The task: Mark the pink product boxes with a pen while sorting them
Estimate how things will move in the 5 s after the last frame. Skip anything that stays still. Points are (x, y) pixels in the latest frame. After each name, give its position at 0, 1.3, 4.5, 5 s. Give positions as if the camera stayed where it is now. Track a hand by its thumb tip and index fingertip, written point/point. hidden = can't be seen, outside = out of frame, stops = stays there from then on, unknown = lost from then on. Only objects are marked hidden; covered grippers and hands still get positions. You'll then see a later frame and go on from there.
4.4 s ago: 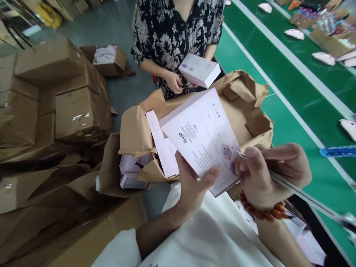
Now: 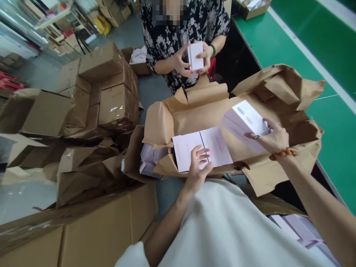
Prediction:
pen: (260, 134) outside (217, 199) (244, 171)
pink product box: (246, 125) (259, 206) (145, 140) hidden
pink product box: (196, 56) (196, 56) (196, 56) (225, 91)
left hand: (213, 162)/(200, 149) (270, 232)/(239, 181) (142, 139)/(144, 142) (136, 153)/(136, 156)
right hand: (243, 128)/(256, 125) (271, 206)/(285, 241) (200, 177)/(202, 186) unknown

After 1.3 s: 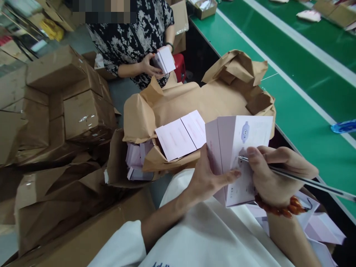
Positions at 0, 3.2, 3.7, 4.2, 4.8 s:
pen: (300, 180) (207, 172) (224, 140) (240, 112) (276, 153)
pink product box: (239, 158) (127, 141) hidden hidden hidden
pink product box: (165, 59) (165, 59) (194, 79) (222, 97) (195, 134)
left hand: (251, 172)/(221, 146) (123, 141)/(126, 144) (119, 156)/(119, 160) (173, 144)/(169, 141) (188, 135)/(180, 130)
right hand: (246, 148)/(263, 176) (188, 157)/(192, 167) unknown

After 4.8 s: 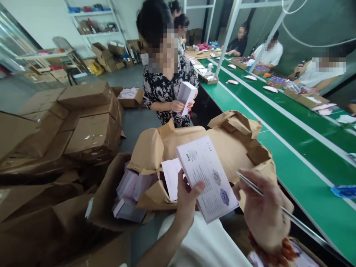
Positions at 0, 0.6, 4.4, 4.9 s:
pen: (292, 217) (300, 227) hidden hidden
pink product box: (186, 96) (186, 96) (186, 96) (199, 130)
left hand: (204, 179)/(192, 170) (214, 193)/(193, 172) (132, 184)/(129, 181) (148, 193)/(146, 193)
right hand: (271, 183)/(240, 177) (237, 176)/(252, 204) (201, 178)/(206, 177) unknown

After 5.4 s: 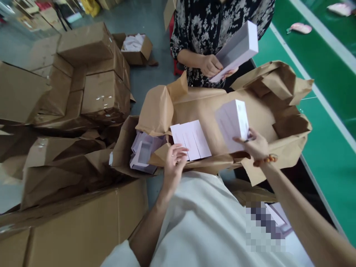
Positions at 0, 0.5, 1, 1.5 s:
pen: hidden (322, 207) (327, 215) (330, 221)
pink product box: (233, 125) (209, 146) (221, 151) (219, 151)
left hand: (186, 155)/(180, 148) (204, 152)/(191, 139) (226, 172)/(197, 138) (223, 173)/(197, 141)
right hand: (232, 134)/(239, 130) (330, 181)/(261, 165) (265, 157)/(276, 194) (263, 157)/(272, 192)

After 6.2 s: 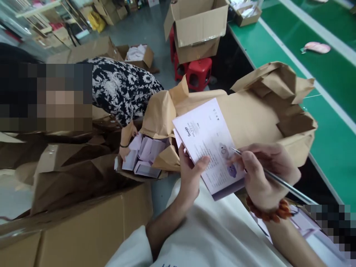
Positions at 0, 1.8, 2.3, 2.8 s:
pen: (284, 183) hidden hidden (278, 211)
pink product box: (210, 148) (229, 164) (241, 183) (222, 200)
left hand: (209, 156)/(192, 139) (229, 174)/(206, 148) (218, 177)/(214, 169) (200, 162)/(192, 155)
right hand: (243, 151)/(239, 156) outside/(290, 133) unknown

